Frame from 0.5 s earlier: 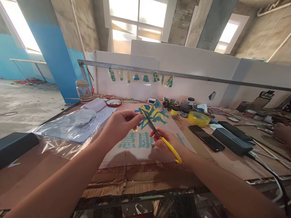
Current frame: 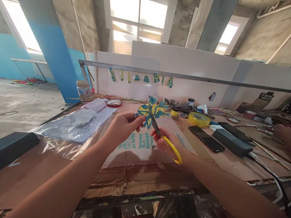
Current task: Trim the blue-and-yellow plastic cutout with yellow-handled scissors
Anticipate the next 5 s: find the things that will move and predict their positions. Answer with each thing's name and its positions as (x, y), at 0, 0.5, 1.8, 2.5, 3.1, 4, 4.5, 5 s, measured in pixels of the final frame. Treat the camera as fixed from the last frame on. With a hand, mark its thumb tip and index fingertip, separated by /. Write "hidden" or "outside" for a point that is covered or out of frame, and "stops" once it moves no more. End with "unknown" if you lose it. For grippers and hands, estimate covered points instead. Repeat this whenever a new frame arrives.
yellow-and-red-handled scissors: (161, 135) (161, 135) (161, 137) (162, 134) (162, 134) (168, 124) (162, 125) (163, 125)
blue-and-yellow plastic cutout: (152, 112) (152, 113) (146, 117) (146, 119) (146, 118) (149, 120) (150, 122) (152, 124)
left hand: (146, 117)/(141, 127) (146, 118)/(141, 126) (144, 115)/(135, 118) (150, 125)/(146, 128) (149, 125)/(145, 129) (150, 127)/(145, 130) (145, 118)/(142, 103) (139, 112)/(140, 106)
right hand: (155, 139)/(152, 137) (155, 140)/(153, 138) (158, 143)/(152, 140) (161, 138)/(152, 136) (156, 138)/(154, 137) (161, 126)/(162, 126) (169, 130)/(160, 123) (167, 130)/(160, 122)

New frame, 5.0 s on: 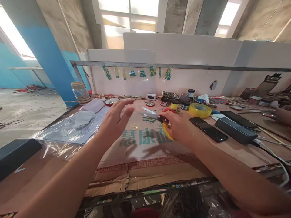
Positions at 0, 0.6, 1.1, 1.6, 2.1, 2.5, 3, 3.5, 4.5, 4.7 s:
yellow-and-red-handled scissors: (161, 119) (158, 123) (158, 124) (162, 117) (161, 119) (160, 119) (160, 120) (161, 117) (160, 133) (160, 133)
blue-and-yellow plastic cutout: (150, 119) hidden hidden hidden (155, 121) (153, 122) (153, 123) (152, 120) (157, 119) (157, 119)
left hand: (133, 108)/(135, 102) (136, 115)/(139, 116) (140, 120)/(141, 123) (133, 125)/(132, 127) (135, 123)/(135, 123) (139, 127)/(137, 129) (138, 126)/(139, 126) (139, 116)/(140, 117) (139, 112)/(142, 116) (140, 112)/(143, 116)
right hand: (166, 124)/(158, 116) (166, 125)/(156, 119) (165, 125)/(156, 121) (168, 122)/(160, 115) (168, 125)/(159, 117) (168, 125)/(159, 117) (168, 126)/(158, 118) (168, 122)/(159, 114) (158, 121)/(156, 121) (146, 114)/(145, 114)

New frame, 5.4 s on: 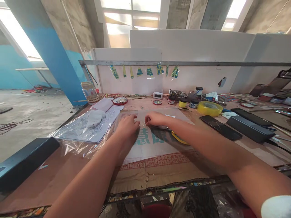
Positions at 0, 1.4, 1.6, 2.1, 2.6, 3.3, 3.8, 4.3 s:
yellow-and-red-handled scissors: (172, 132) (172, 132) (172, 132) (172, 132) (172, 128) (169, 115) (166, 125) (168, 129)
blue-and-yellow plastic cutout: (170, 117) (169, 104) (160, 100) (163, 107) (152, 99) (139, 90) (130, 88) (142, 94)
left hand: (137, 121)/(136, 116) (141, 122)/(140, 120) (152, 113)/(151, 114) (157, 109)/(154, 113) (153, 106)/(147, 111) (148, 98)/(142, 106) (140, 97)/(138, 106) (148, 104)/(146, 111)
right hand: (148, 124)/(146, 124) (170, 103)/(166, 99) (167, 96)/(166, 95) (161, 120)/(158, 118) (174, 127)/(167, 117) (165, 122)/(162, 112) (161, 134)/(157, 126) (167, 136)/(157, 129)

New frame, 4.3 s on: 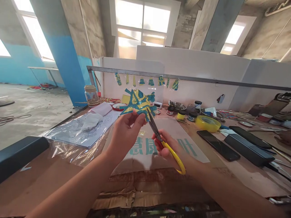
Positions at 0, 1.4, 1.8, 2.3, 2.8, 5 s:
blue-and-yellow plastic cutout: (139, 104) (139, 103) (140, 103) (140, 104) (140, 105) (146, 114)
left hand: (145, 114)/(142, 121) (144, 116)/(142, 124) (145, 116)/(143, 125) (146, 116)/(144, 125) (138, 110)/(135, 110) (153, 123)/(149, 127)
right hand: (160, 149)/(152, 141) (157, 150)/(154, 142) (158, 150)/(154, 142) (156, 149)/(153, 141) (154, 149)/(153, 141) unknown

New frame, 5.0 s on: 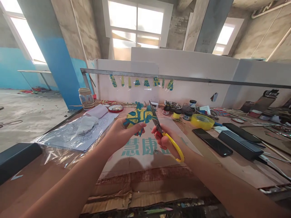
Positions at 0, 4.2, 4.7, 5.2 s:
blue-and-yellow plastic cutout: (140, 116) (153, 131) (154, 131) (154, 135)
left hand: (147, 123)/(144, 128) (150, 124)/(143, 134) (152, 124)/(143, 132) (149, 126)/(141, 134)

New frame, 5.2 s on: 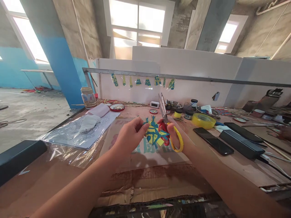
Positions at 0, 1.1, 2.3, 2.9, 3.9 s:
yellow-and-red-handled scissors: (168, 125) (160, 127) (160, 126) (166, 124) (168, 125)
blue-and-yellow plastic cutout: (155, 133) hidden hidden (159, 123) (155, 122)
left hand: (150, 125)/(142, 132) (145, 129)/(145, 121) (139, 121)/(138, 122) (138, 129)/(136, 130) (154, 125)/(149, 130)
right hand: (161, 122)/(155, 125) (168, 130)/(159, 124) (169, 128)/(161, 124) (173, 128)/(163, 120) (159, 128)/(160, 126)

